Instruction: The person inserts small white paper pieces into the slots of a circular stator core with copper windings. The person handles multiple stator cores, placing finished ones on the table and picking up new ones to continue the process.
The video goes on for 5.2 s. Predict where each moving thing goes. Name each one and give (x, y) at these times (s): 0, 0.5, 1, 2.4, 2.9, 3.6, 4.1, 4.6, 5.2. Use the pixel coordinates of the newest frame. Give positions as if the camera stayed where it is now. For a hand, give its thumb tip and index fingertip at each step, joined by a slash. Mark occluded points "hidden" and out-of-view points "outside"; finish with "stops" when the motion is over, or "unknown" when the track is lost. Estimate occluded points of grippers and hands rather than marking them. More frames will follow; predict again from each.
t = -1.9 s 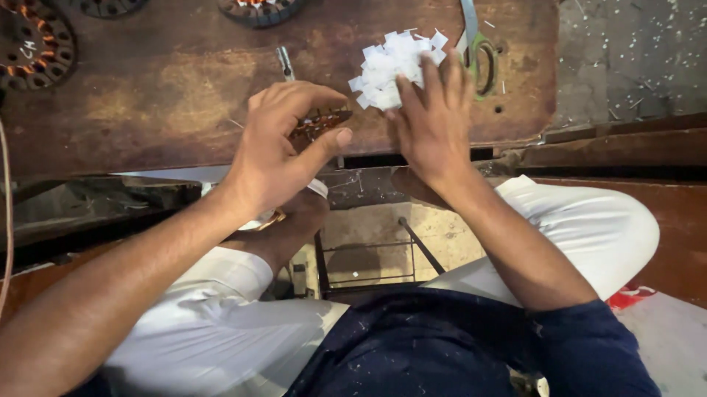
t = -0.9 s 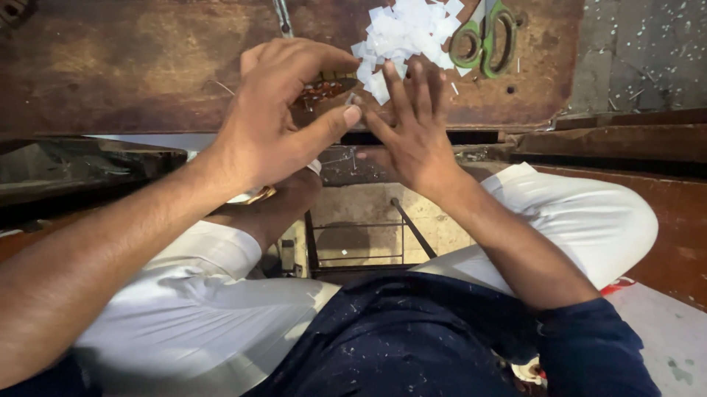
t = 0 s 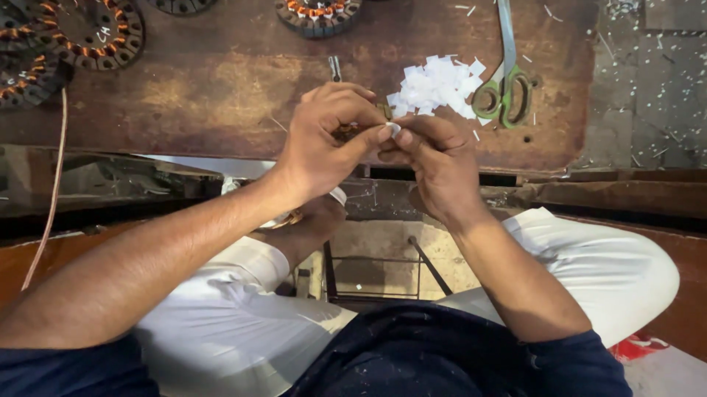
stator core with copper windings and shaft: (353, 119) (347, 117) (351, 124) (351, 123) (354, 121) (359, 163) (359, 141) (350, 121) (350, 115)
small white paper piece: (393, 129) (384, 123) (374, 145) (362, 132) (363, 128) hidden hidden hidden hidden
left hand: (386, 133)/(377, 129) (380, 126)/(380, 120) (343, 140)/(354, 103) (342, 136)/(342, 118) (338, 135)/(347, 114) (351, 181)/(358, 143) (360, 159)/(360, 124) (336, 133)/(352, 102) (335, 129)/(345, 105)
right hand: (402, 133)/(394, 125) (394, 134)/(388, 117) (388, 148)/(385, 144) (373, 145)/(370, 136) (373, 139)/(367, 133) (385, 169)/(388, 138) (375, 158)/(381, 123) (370, 141)/(365, 107) (406, 130)/(415, 97)

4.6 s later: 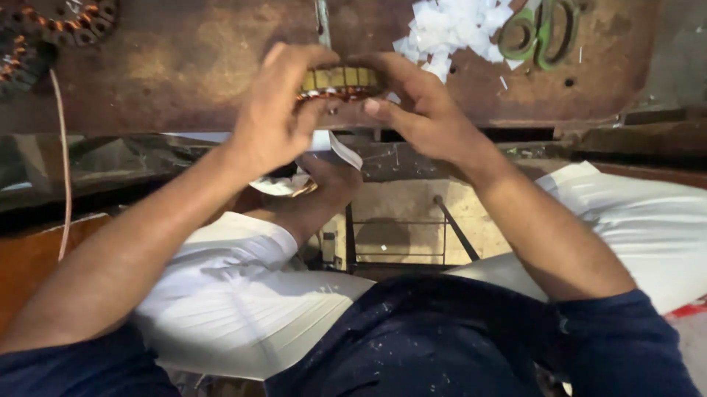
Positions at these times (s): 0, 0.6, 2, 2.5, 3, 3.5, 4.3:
stator core with copper windings and shaft: (338, 83) (335, 76) (354, 72) (350, 78) (344, 85) (336, 87) (342, 90)
small white paper piece: hidden hidden (460, 90) (439, 111) (390, 99) (378, 82) (359, 116)
left hand: (323, 98)/(336, 59) (321, 94)/(328, 63) (358, 117)/(362, 49) (367, 112)/(370, 63) (378, 100)/(369, 94) (372, 93)/(369, 84) (336, 112)/(349, 72)
right hand: (365, 104)/(357, 64) (407, 88)/(415, 45) (457, 128)/(476, 81) (453, 116)/(449, 108) (399, 101)/(390, 89) (387, 99)/(384, 77) (373, 118)/(368, 116)

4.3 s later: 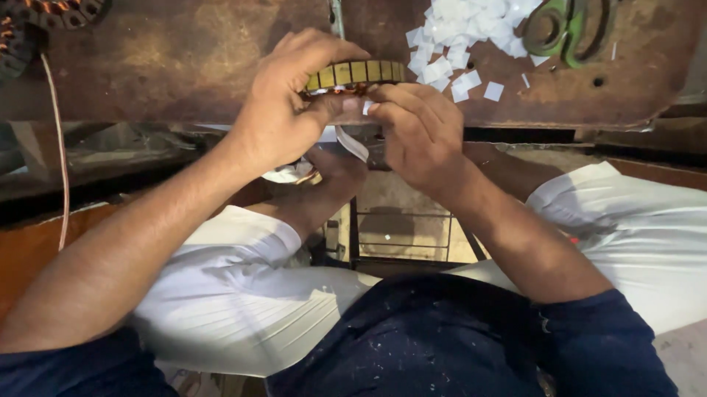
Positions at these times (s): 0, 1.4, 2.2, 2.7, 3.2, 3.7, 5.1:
stator core with copper windings and shaft: (351, 78) (352, 64) (366, 110) (366, 105) (353, 78) (354, 63) (364, 59)
small white paper piece: (368, 107) (363, 73) hidden hidden hidden hidden hidden
small white paper piece: (494, 92) (494, 92) (494, 92) (494, 92) (494, 92) hidden (407, 59)
left hand: (344, 102)/(359, 59) (334, 88)/(345, 56) (354, 137)/(364, 94) (360, 129)/(359, 81) (338, 95)/(350, 57) (335, 82)/(347, 47) (398, 79)/(396, 65)
right hand: (383, 109)/(379, 107) (372, 92)/(366, 86) (384, 126)/(400, 82) (383, 120)/(389, 84) (373, 94)/(366, 50) (418, 92)/(437, 48) (415, 56)/(405, 44)

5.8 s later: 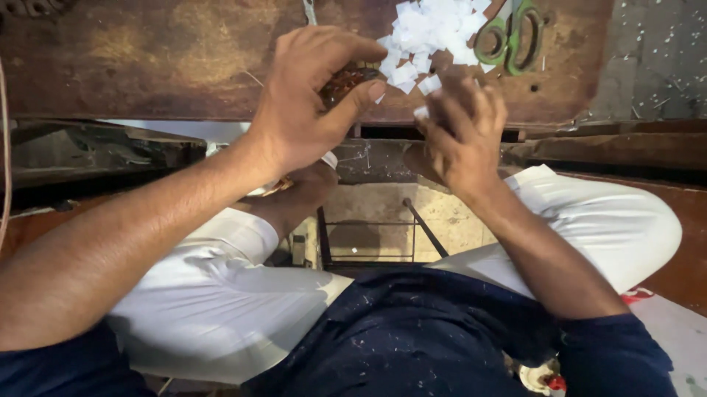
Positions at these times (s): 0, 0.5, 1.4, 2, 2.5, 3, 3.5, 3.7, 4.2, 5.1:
stator core with copper windings and shaft: (345, 83) (347, 76) (340, 83) (336, 80) (338, 75) (342, 85) (341, 115) (337, 94) (338, 85) (342, 76)
small white paper piece: (421, 112) (386, 94) (386, 90) (348, 94) (348, 85) (352, 95) hidden hidden hidden hidden
left hand: (378, 89)/(377, 57) (378, 90)/(371, 82) (343, 100)/(335, 42) (328, 105)/(343, 62) (321, 95)/(335, 62) (349, 116)/(349, 68) (340, 146)/(338, 100) (340, 115)/(343, 65) (334, 109)/(343, 65) (316, 91)/(341, 58)
right hand: (422, 132)/(421, 112) (398, 87)/(387, 78) (391, 99)/(395, 81) (369, 108)/(359, 96) (358, 104)/(352, 92) (370, 100)/(387, 77) (374, 132)/(367, 103) (364, 105)/(378, 90) (360, 93)/(378, 70) (361, 94)/(372, 54)

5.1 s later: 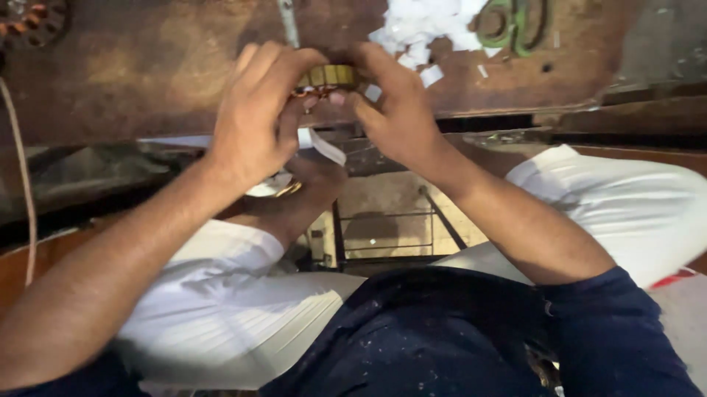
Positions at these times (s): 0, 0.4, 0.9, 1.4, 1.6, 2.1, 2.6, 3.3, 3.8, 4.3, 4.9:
stator core with copper windings and shaft: (320, 81) (316, 80) (314, 76) (311, 74) (316, 76) (315, 78) (313, 77) (308, 90) (311, 84) (306, 85) (310, 90)
small white paper piece: hidden (425, 78) (433, 83) (413, 100) (416, 101) hidden hidden hidden hidden hidden hidden
small white paper piece: hidden hidden hidden hidden hidden hidden (390, 93) (357, 89) (352, 80) (332, 114) (330, 104)
left hand: (294, 98)/(314, 64) (301, 96)/(310, 66) (300, 97)/(310, 57) (302, 96)/(310, 58) (315, 96)/(316, 56) (318, 100)/(319, 56) (316, 99)/(317, 56) (342, 92)/(336, 88) (342, 92)/(344, 77) (303, 102)/(307, 65) (306, 112)/(310, 71)
right hand: (344, 96)/(351, 53) (423, 123)/(432, 83) (426, 127)/(434, 84) (410, 122)/(413, 108) (427, 101)/(426, 101) (406, 111)/(403, 74) (386, 121)/(389, 95) (371, 91)/(356, 79) (363, 95)/(359, 68) (349, 116)/(346, 114) (351, 114)/(341, 106)

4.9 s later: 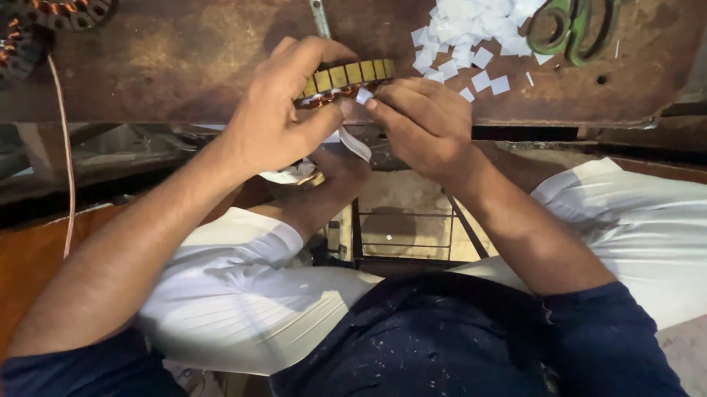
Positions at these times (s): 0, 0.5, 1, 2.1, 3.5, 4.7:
small white paper piece: (363, 96) (358, 86) (347, 97) hidden hidden hidden
small white paper piece: (466, 95) (466, 95) (466, 95) (466, 95) (440, 96) (388, 77)
left hand: (338, 103)/(346, 61) (332, 94)/(340, 64) (335, 103)/(353, 57) (351, 107)/(351, 69) (345, 94)/(354, 49) (382, 86)/(381, 68)
right hand: (383, 108)/(375, 99) (377, 105)/(367, 92) (376, 97)/(366, 88) (380, 100)/(376, 89) (430, 128)/(438, 99) (400, 83)/(392, 60)

